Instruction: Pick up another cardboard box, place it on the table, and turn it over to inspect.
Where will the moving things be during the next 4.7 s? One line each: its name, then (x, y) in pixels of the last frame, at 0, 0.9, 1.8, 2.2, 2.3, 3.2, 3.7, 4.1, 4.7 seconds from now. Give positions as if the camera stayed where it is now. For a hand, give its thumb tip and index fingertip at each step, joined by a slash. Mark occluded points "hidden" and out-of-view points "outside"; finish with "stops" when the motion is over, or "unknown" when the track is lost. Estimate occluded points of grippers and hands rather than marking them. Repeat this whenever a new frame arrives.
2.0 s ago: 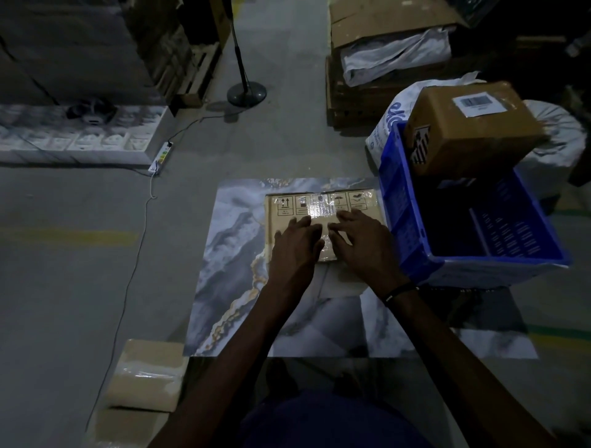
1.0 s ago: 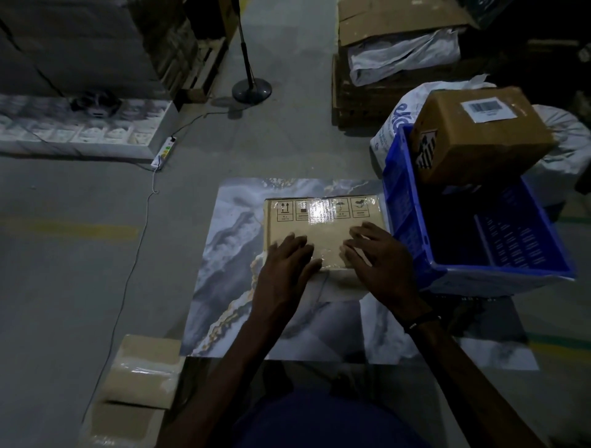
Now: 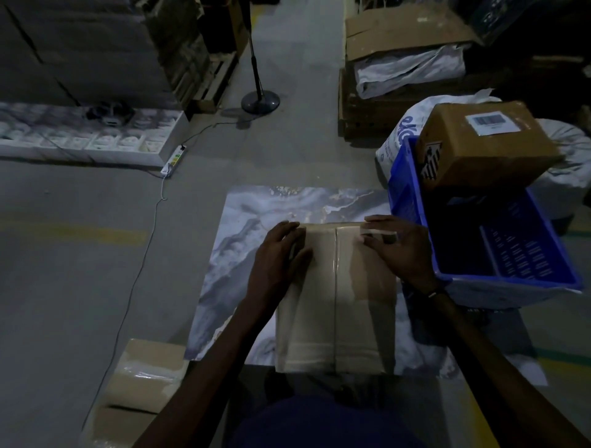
taped cardboard box with PICO logo: (336, 294) (331, 278) stops
left hand: (309, 248)/(301, 230) (326, 277)/(311, 226) (319, 287)/(317, 266) (320, 305)/(317, 281) (323, 314)/(319, 290) (327, 283)/(323, 256) (316, 297)/(312, 275) (323, 311)/(318, 291) (300, 347)/(307, 318)
right hand: (364, 237)/(368, 224) (335, 252)/(346, 226) (339, 280)/(336, 266) (343, 300)/(337, 278) (341, 308)/(337, 286) (339, 276)/(336, 256) (342, 293)/(339, 271) (336, 307)/(337, 286) (360, 342)/(355, 316)

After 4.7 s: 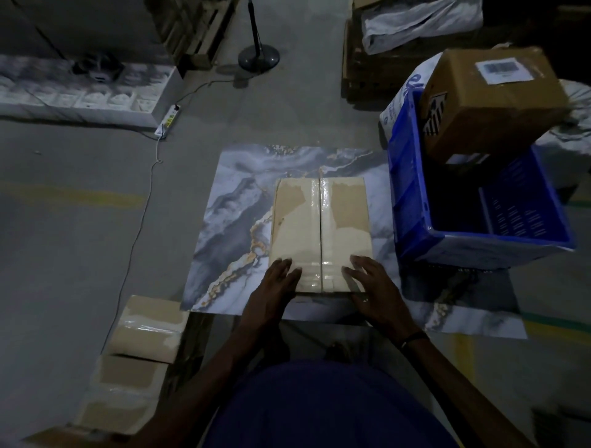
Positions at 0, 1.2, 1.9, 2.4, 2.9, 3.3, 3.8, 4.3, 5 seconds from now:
taped cardboard box with PICO logo: (321, 235) (330, 196) (330, 180) (329, 181) (329, 181) (329, 181) (330, 183) (324, 244) (319, 249)
left hand: (291, 299)/(298, 271) (320, 191)/(311, 173) (329, 170)/(322, 159) (326, 173)/(322, 170) (327, 176)/(324, 175) (320, 174)/(312, 172) (310, 207)/(302, 179) (315, 193)/(297, 165) (314, 226)/(296, 200)
right hand: (349, 295)/(346, 270) (360, 186)/(358, 171) (342, 166)/(340, 155) (345, 170)/(341, 167) (345, 178)/(345, 171) (346, 178)/(351, 170) (350, 203)/(364, 173) (353, 179)/(361, 181) (337, 208)/(345, 193)

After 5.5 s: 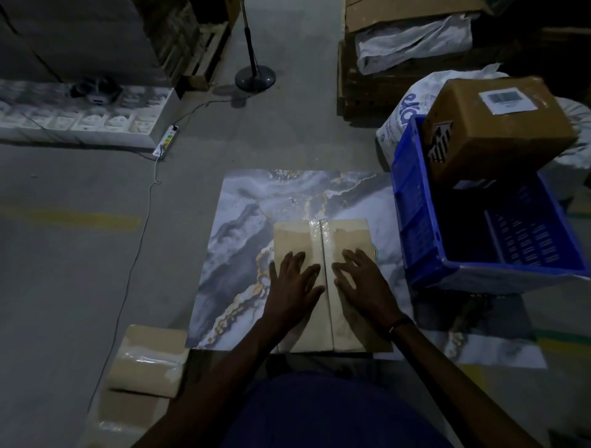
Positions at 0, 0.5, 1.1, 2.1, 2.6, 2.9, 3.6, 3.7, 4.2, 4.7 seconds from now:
taped cardboard box with PICO logo: (328, 285) (327, 283) (328, 284) (330, 273) (330, 255) (326, 255) (334, 255) stops
left hand: (323, 287)/(317, 266) (321, 313)/(320, 289) (328, 315)/(324, 290) (335, 296)/(323, 273) (340, 255)/(312, 256) (320, 248)/(309, 258) (323, 248)/(324, 230) (324, 256)/(323, 247) (327, 272)/(324, 265) (333, 291)/(328, 279)
right hand: (339, 278)/(336, 262) (343, 304)/(338, 285) (344, 307)/(342, 288) (354, 286)/(371, 258) (354, 257)/(348, 244) (336, 255)/(352, 234) (343, 240)/(342, 229) (341, 243)/(341, 232) (345, 265)/(342, 253) (348, 289)/(345, 274)

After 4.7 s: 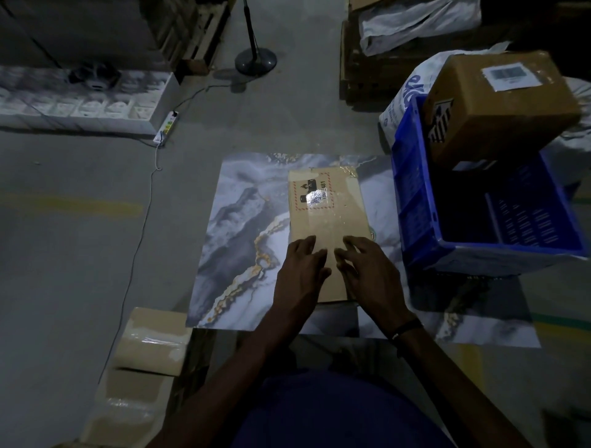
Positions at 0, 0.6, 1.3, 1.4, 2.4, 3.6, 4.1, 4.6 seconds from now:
taped cardboard box with PICO logo: (331, 235) (330, 236) (329, 235) (329, 235) (332, 237) (331, 232) (327, 225) (326, 224)
left hand: (327, 270)/(323, 258) (327, 251)/(321, 236) (324, 248)/(319, 235) (324, 247)/(318, 233) (320, 310)/(317, 273) (318, 198)/(307, 180) (313, 200)/(308, 185) (318, 213)/(317, 197)
right hand: (343, 268)/(341, 254) (338, 239)/(337, 226) (339, 239)/(340, 224) (339, 243)/(340, 225) (359, 281)/(359, 263) (352, 185)/(353, 175) (341, 194)/(339, 177) (339, 212)/(339, 194)

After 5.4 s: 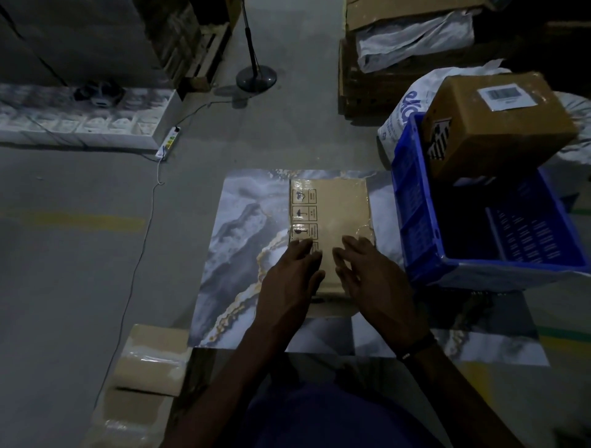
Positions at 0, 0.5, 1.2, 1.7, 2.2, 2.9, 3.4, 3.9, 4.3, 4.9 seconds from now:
taped cardboard box with PICO logo: (331, 242) (329, 241) (331, 246) (332, 248) (335, 289) (330, 254) stops
left hand: (322, 269)/(320, 261) (326, 238)/(317, 226) (320, 268)/(317, 258) (307, 301)/(307, 271) (321, 245)/(301, 204) (315, 227)/(307, 204) (318, 232)/(317, 229) (317, 258)/(318, 247) (319, 282)/(320, 270) (319, 284)/(321, 269)
right hand: (342, 265)/(336, 248) (336, 230)/(338, 214) (345, 260)/(346, 244) (354, 300)/(363, 265) (368, 220)/(385, 194) (346, 221)/(344, 210) (335, 233)/(333, 223) (336, 258)/(334, 243) (334, 285)/(333, 269) (337, 285)/(334, 267)

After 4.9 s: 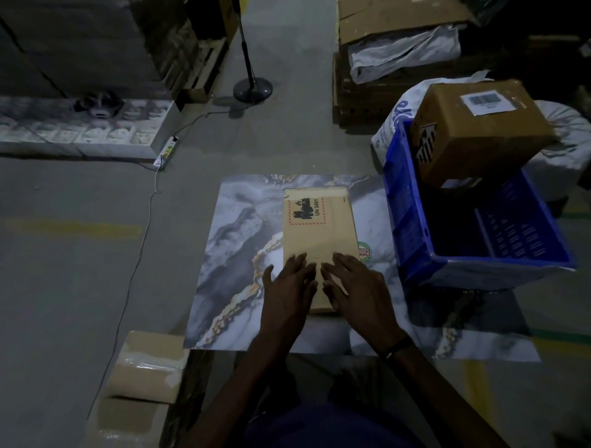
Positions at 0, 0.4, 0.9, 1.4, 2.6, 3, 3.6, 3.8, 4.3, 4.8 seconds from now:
left hand: (312, 281)/(314, 267) (314, 267)/(311, 253) (313, 301)/(301, 274) (327, 248)/(282, 212) (311, 217)/(310, 207) (312, 227)/(310, 218) (316, 263)/(316, 255) (315, 264)/(314, 252) (317, 282)/(313, 266) (306, 278)/(302, 255)
right hand: (330, 282)/(326, 264) (325, 261)/(324, 248) (341, 282)/(341, 268) (350, 233)/(359, 198) (328, 215)/(325, 205) (328, 226)/(327, 213) (332, 260)/(326, 246) (333, 260)/(327, 245) (339, 282)/(333, 262) (345, 279)/(346, 250)

